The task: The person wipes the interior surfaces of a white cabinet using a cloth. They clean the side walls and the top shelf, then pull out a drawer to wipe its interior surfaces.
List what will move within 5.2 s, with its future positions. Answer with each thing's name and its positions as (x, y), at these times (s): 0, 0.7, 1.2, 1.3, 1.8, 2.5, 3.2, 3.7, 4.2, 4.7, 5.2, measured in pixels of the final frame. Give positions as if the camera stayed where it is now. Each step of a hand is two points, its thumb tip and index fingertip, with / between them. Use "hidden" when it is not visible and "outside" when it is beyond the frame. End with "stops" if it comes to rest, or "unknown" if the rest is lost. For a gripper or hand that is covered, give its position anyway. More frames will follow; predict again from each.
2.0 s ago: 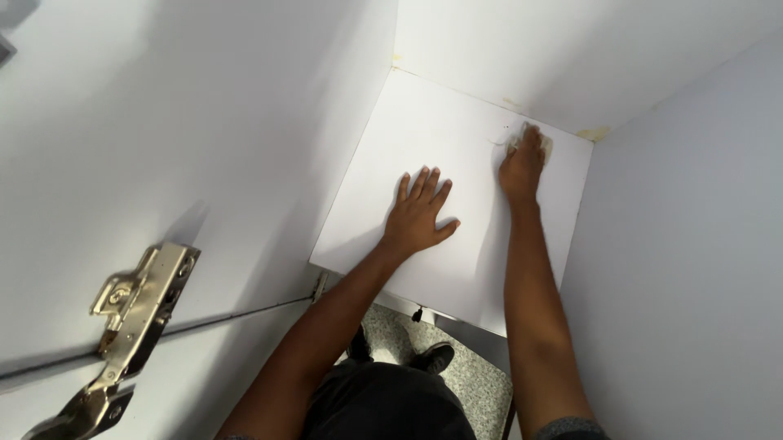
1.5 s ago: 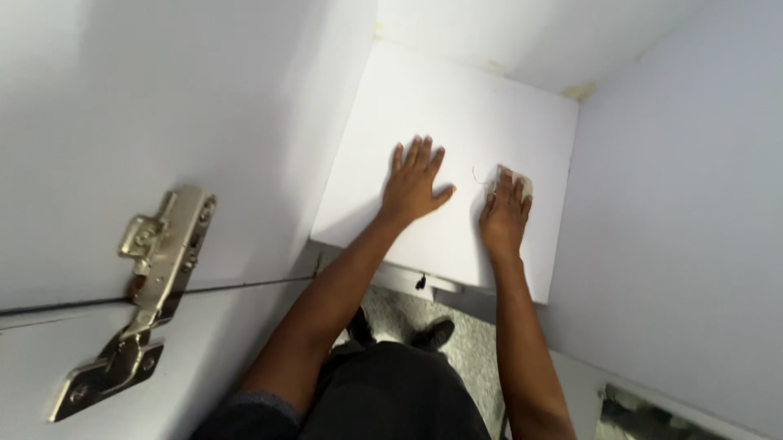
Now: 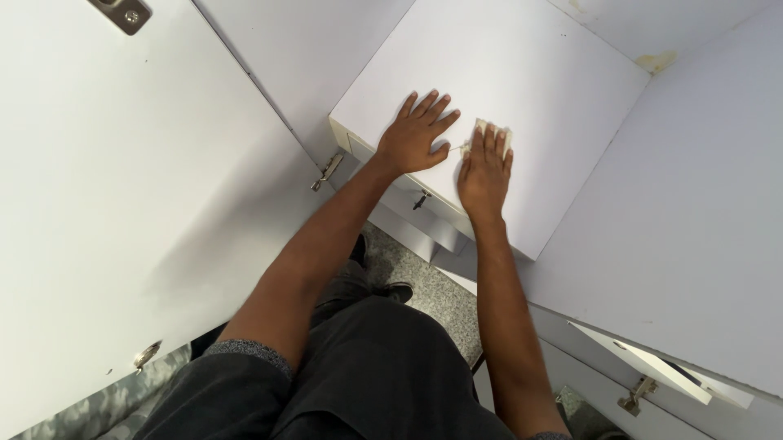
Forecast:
cream cleaning cloth: (491, 139) (484, 150) (503, 138) (504, 139) (501, 122) (512, 110) (523, 103) (541, 92) (555, 83) (561, 67) (540, 22)
left hand: (446, 145)/(456, 112) (455, 138)/(457, 114) (457, 138)/(463, 106) (460, 137)/(463, 109) (466, 124)/(465, 105) (473, 120)/(477, 89) (478, 115)/(483, 80) (479, 114)/(485, 73) stops
right hand: (468, 154)/(479, 128) (463, 167)/(475, 139) (477, 150)/(492, 125) (478, 153)/(493, 130) (475, 132)/(490, 110) (485, 118)/(506, 99) (496, 111)/(515, 93) (514, 97)/(532, 80) (528, 88)/(545, 71) (535, 72)/(552, 56) (520, 31)/(537, 12)

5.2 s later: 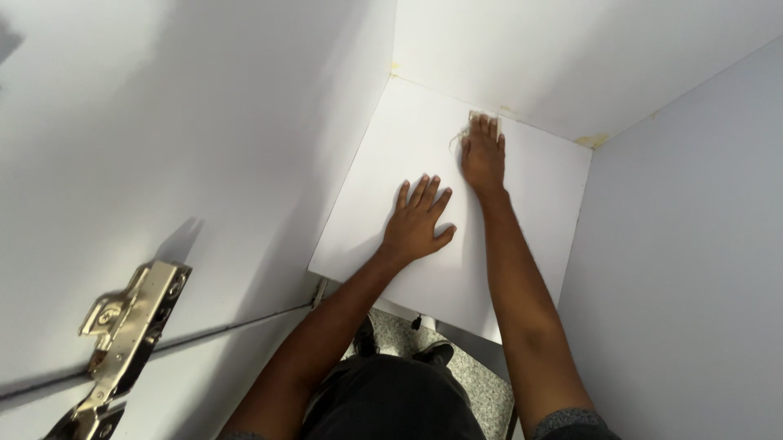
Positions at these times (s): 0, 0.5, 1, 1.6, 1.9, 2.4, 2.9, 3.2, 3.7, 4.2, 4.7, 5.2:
cream cleaning cloth: (483, 126) (484, 167) (459, 218) (425, 269) (403, 241) (433, 250) (427, 232) (446, 235) (431, 225) (446, 226) (437, 199) (441, 210)
left hand: (451, 226)/(446, 189) (449, 228)/(446, 189) (444, 225)/(449, 195) (433, 295)/(425, 261) (417, 258)/(402, 229) (449, 274)/(443, 243) (442, 254)/(437, 225) (457, 262)/(456, 232) (441, 250)/(440, 221) (452, 252)/(454, 222) (448, 225)/(446, 194) (450, 236)/(449, 205)
right hand: (467, 137)/(477, 116) (467, 180)/(478, 158) (451, 233)/(462, 208) (467, 258)/(466, 238) (469, 259)/(467, 237) (468, 260)/(467, 238) (465, 259)/(467, 237) (466, 261)/(474, 234) (472, 260)/(472, 236) (474, 260)/(473, 235) (473, 216)/(480, 195) (481, 218)/(483, 193)

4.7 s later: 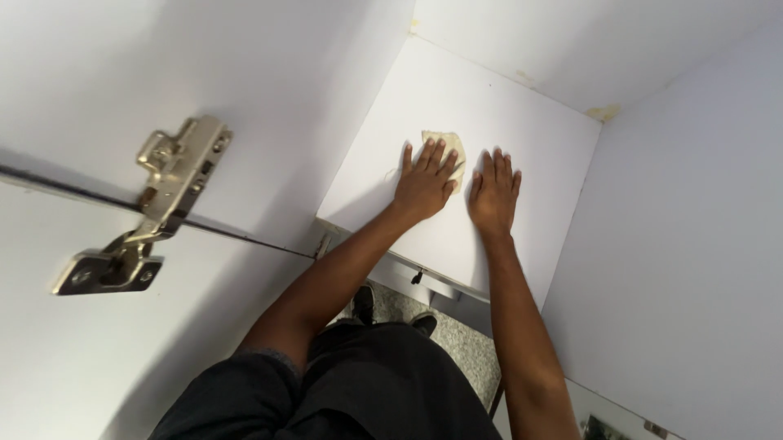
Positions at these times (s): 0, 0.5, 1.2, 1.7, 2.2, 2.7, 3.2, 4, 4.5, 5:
cream cleaning cloth: (444, 154) (447, 165) (460, 149) (460, 145) (457, 113) (477, 110) (473, 113) (478, 72) (465, 73) (457, 135)
left hand: (453, 181)/(454, 151) (455, 192)/(456, 162) (450, 142)/(451, 115) (432, 134)/(431, 111) (433, 133)/(430, 109) (434, 134)/(431, 111) (436, 133)/(431, 109) (437, 133)/(432, 108) (433, 131)/(431, 108) (422, 134)/(431, 115)
right hand: (478, 172)/(487, 153) (487, 175)/(490, 151) (483, 166)/(496, 147) (446, 155)/(457, 132) (446, 126)/(460, 106) (467, 116)/(485, 99) (463, 129)/(470, 107) (466, 84)/(463, 71) (456, 96)/(450, 74) (445, 160)/(444, 136)

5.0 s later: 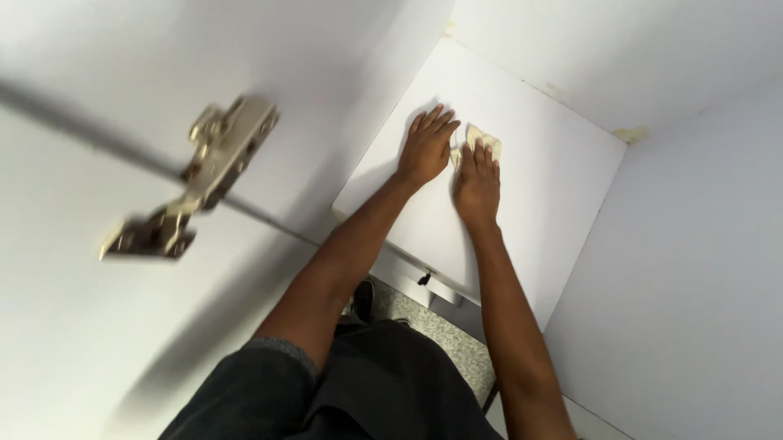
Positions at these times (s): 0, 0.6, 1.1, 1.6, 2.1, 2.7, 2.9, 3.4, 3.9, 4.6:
cream cleaning cloth: (481, 145) (457, 224) (442, 220) (438, 223) (431, 212) (446, 193) (443, 183) (440, 163) (445, 147) (452, 122)
left hand: (446, 141)/(458, 123) (412, 212)/(407, 178) (413, 216)/(408, 179) (406, 208)/(408, 179) (406, 208)/(408, 177) (412, 198)/(412, 164) stops
right hand: (466, 169)/(468, 145) (445, 250)/(442, 227) (430, 245)/(425, 225) (423, 249)/(422, 227) (418, 235)/(418, 211) (430, 218)/(435, 194) (427, 207)/(432, 184) (425, 190)/(425, 165) (431, 168)/(432, 145) (441, 141)/(440, 120)

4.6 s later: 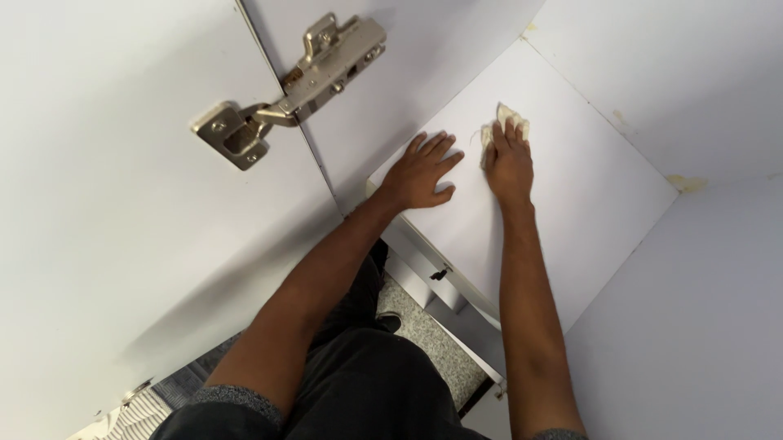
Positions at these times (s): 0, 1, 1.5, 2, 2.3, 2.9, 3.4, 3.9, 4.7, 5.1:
cream cleaning cloth: (508, 126) (532, 88) (529, 71) (506, 73) (506, 71) (507, 70) (499, 70) (497, 75) (492, 91) (496, 100)
right hand: (491, 142)/(496, 121) (511, 105)/(521, 86) (509, 86)/(517, 67) (511, 82)/(514, 69) (500, 87)/(499, 79) (504, 88)/(502, 70) (493, 93)/(490, 71) (483, 100)/(483, 78) (474, 110)/(480, 91) (477, 118)/(484, 99)

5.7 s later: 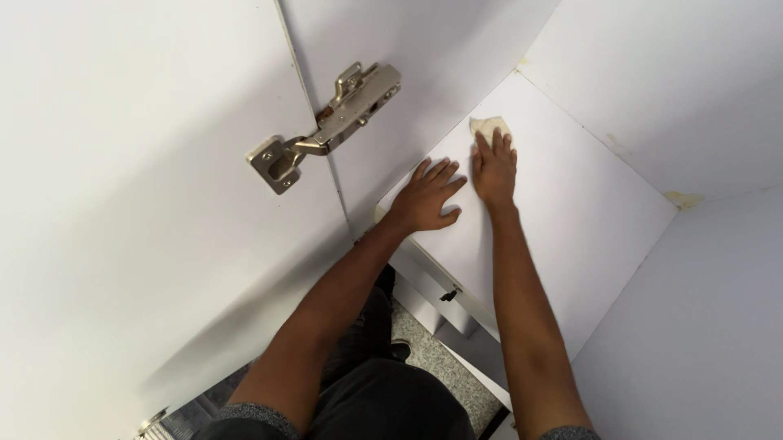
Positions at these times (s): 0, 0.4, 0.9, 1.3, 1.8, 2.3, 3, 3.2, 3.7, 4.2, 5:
cream cleaning cloth: (489, 131) (471, 133) (451, 142) (452, 146) (458, 147) (447, 151) (441, 167) (439, 176) (412, 192) (415, 223) (466, 291)
left hand: (457, 210)/(463, 178) (454, 211)/(456, 188) (445, 215)/(439, 183) (444, 213)/(438, 184) (444, 215)/(439, 185) (444, 216)/(439, 184) (430, 229)/(423, 196) (410, 240)/(396, 212) (402, 246)/(397, 218) (390, 246)/(399, 221) (399, 242)/(399, 218)
right hand: (475, 148)/(478, 131) (468, 157)/(460, 138) (458, 161)/(445, 148) (465, 160)/(454, 152) (459, 163)/(457, 148) (442, 166)/(447, 153) (446, 183)/(440, 167) (440, 188)/(436, 176) (422, 203)/(411, 189) (427, 235)/(412, 224) (475, 306)/(463, 296)

